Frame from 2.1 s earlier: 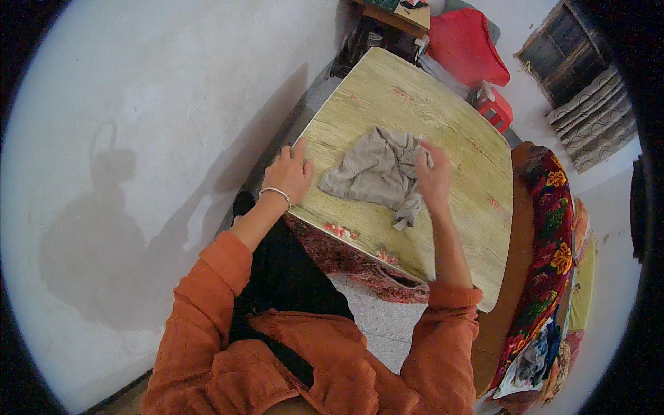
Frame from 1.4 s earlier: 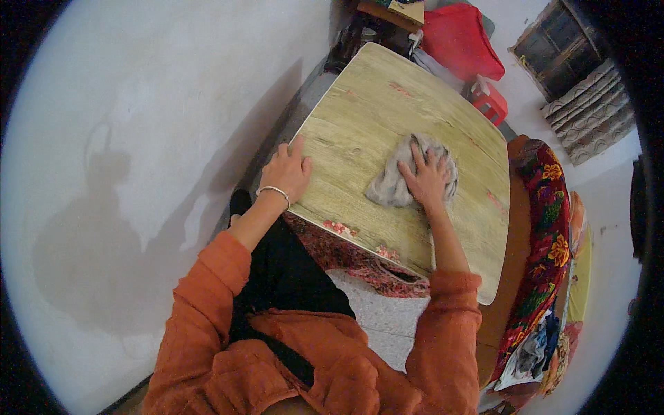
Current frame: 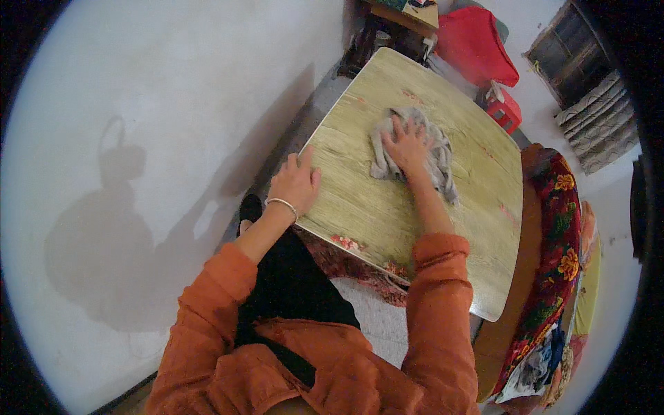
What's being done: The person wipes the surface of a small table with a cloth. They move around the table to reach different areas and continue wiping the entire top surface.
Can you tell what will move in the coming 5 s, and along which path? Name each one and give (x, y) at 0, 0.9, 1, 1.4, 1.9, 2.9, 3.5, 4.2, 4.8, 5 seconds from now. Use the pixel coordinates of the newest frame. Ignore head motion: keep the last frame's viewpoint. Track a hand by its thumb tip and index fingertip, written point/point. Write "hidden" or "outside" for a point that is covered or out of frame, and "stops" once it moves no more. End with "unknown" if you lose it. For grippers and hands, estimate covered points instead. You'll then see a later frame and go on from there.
grey cloth: (413, 150) (353, 143) (364, 173) (440, 179) (426, 237) (465, 257) (483, 284) (474, 270) (454, 217) (396, 184)
right hand: (380, 138)/(392, 120) (325, 151)/(322, 128) (337, 185)/(332, 161) (415, 166)/(425, 148) (411, 246)/(421, 220) (443, 251)/(460, 233) (472, 273)/(490, 262) (452, 251)/(474, 238) (431, 195)/(446, 177) (358, 178)/(368, 154)

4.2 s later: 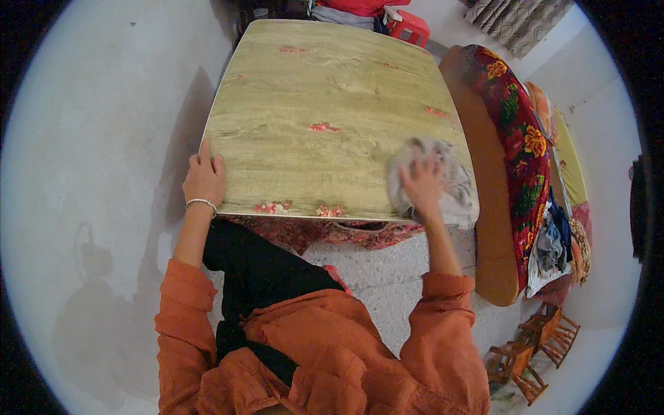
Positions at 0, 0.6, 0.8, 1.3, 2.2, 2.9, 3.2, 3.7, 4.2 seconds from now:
grey cloth: (431, 182) (383, 139) (306, 134) (332, 117) (262, 131) (281, 129) (322, 176) (365, 175) (365, 175)
right hand: (396, 172)/(413, 150) (347, 129)/(356, 106) (266, 146)/(267, 120) (301, 118)/(301, 98) (228, 150)/(223, 128) (250, 140)/(252, 117) (309, 196)/(306, 170) (342, 224)/(338, 203) (350, 296)/(347, 292)

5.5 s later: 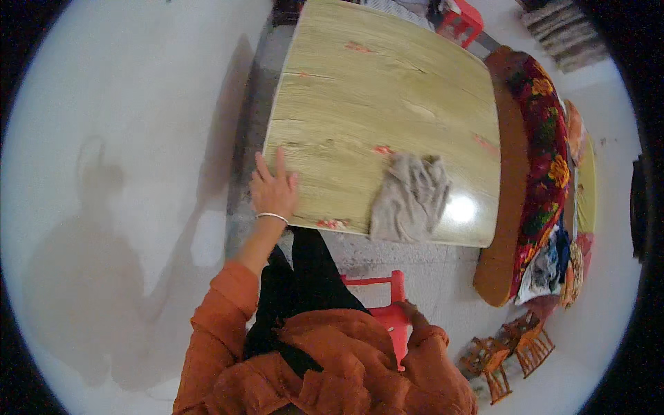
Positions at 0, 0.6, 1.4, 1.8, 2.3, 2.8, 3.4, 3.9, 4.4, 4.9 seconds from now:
grey cloth: (411, 197) (411, 197) (411, 197) (411, 197) (411, 197) (416, 200) (467, 202) (472, 167) (473, 131) (480, 202)
red plastic stool: (386, 311) (426, 298) (440, 263) (441, 249) stops
left hand: (291, 175)/(278, 149) (264, 174)/(257, 152) (261, 173)/(251, 154) (302, 199)/(286, 184) (343, 216)/(329, 203) (365, 229)/(355, 215) (416, 251)/(409, 242) (396, 246)/(384, 242) (390, 235)/(382, 230) (393, 231)/(388, 224)
right hand: (399, 307)/(398, 303) (423, 285)/(422, 282) (441, 252)/(438, 252) (433, 242)/(429, 243) (484, 187)/(486, 170) (396, 209)/(388, 189) (453, 200)/(451, 183) (453, 166)/(451, 150) (468, 121)/(468, 109) (472, 196)/(469, 183)

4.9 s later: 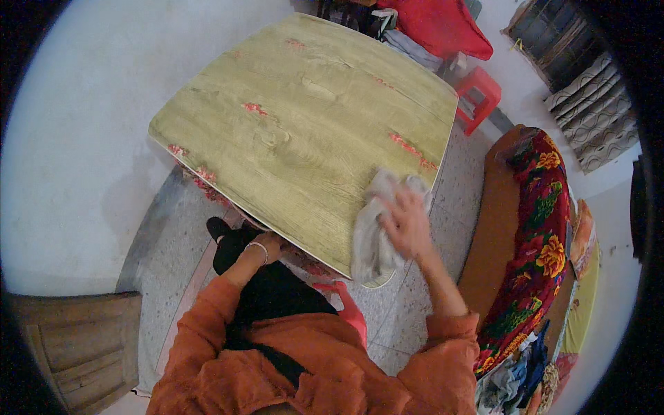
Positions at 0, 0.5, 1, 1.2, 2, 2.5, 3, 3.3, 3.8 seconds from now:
grey cloth: (386, 223) (348, 220) (391, 168) (346, 216) (359, 235) (376, 174) (375, 165) (321, 185) (330, 131)
left hand: (287, 248)/(288, 240) (285, 247)/(289, 241) (288, 246)/(287, 238) (286, 246)/(289, 237) (282, 247)/(278, 242) (287, 244)/(284, 238) (257, 230)/(253, 229) (262, 231)/(255, 228) (263, 227)/(255, 226)
right hand: (379, 216)/(378, 194) (315, 234)/(305, 210) (363, 155)/(364, 136) (313, 223)/(306, 197) (333, 244)/(329, 217) (345, 168)/(344, 147) (352, 149)/(354, 131) (294, 193)/(286, 172) (298, 122)/(302, 107)

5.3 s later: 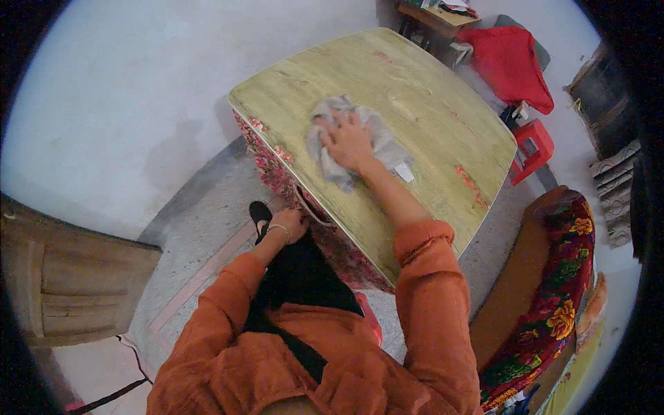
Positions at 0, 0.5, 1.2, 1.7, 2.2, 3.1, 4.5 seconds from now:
grey cloth: (353, 141) (402, 165) (436, 234) (425, 243) (479, 178) (393, 227) (406, 200)
left hand: (306, 220)/(299, 220) (308, 222)/(300, 222) (280, 198)/(282, 199) (329, 152)/(332, 146) stops
right hand: (324, 139)/(322, 124) (383, 155)/(382, 138) (423, 225)/(424, 205) (408, 245)/(410, 223) (472, 168)/(479, 158) (365, 229)/(360, 206) (384, 201)/(383, 180)

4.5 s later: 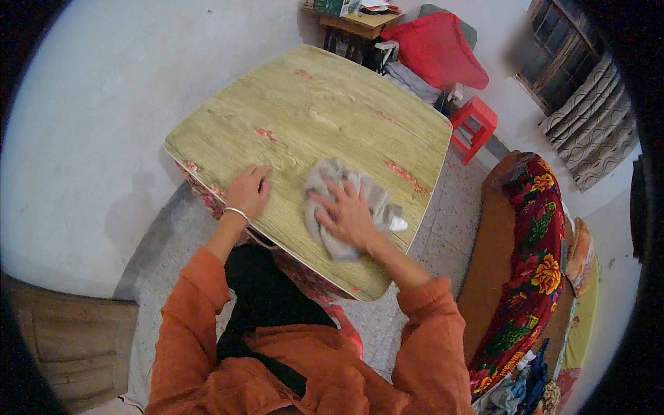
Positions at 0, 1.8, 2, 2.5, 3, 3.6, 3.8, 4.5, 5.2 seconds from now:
grey cloth: (348, 207) (376, 166) (347, 227) (403, 179) (389, 243) (359, 259) (375, 212) (318, 171) (338, 150)
left hand: (267, 181)/(270, 170) (267, 180)/(270, 169) (266, 182)/(268, 170) (266, 180)/(269, 168) (267, 183)/(270, 172) (268, 182)/(270, 170) (270, 180)/(272, 169) (245, 163)/(247, 155) (246, 163)/(249, 155)
right hand: (326, 213)/(321, 194) (351, 162)/(352, 146) (322, 242)/(312, 221) (380, 164)/(386, 149) (371, 244)/(368, 222) (343, 278)/(332, 255) (349, 213)/(349, 190) (286, 167)/(287, 149) (308, 138)/(312, 123)

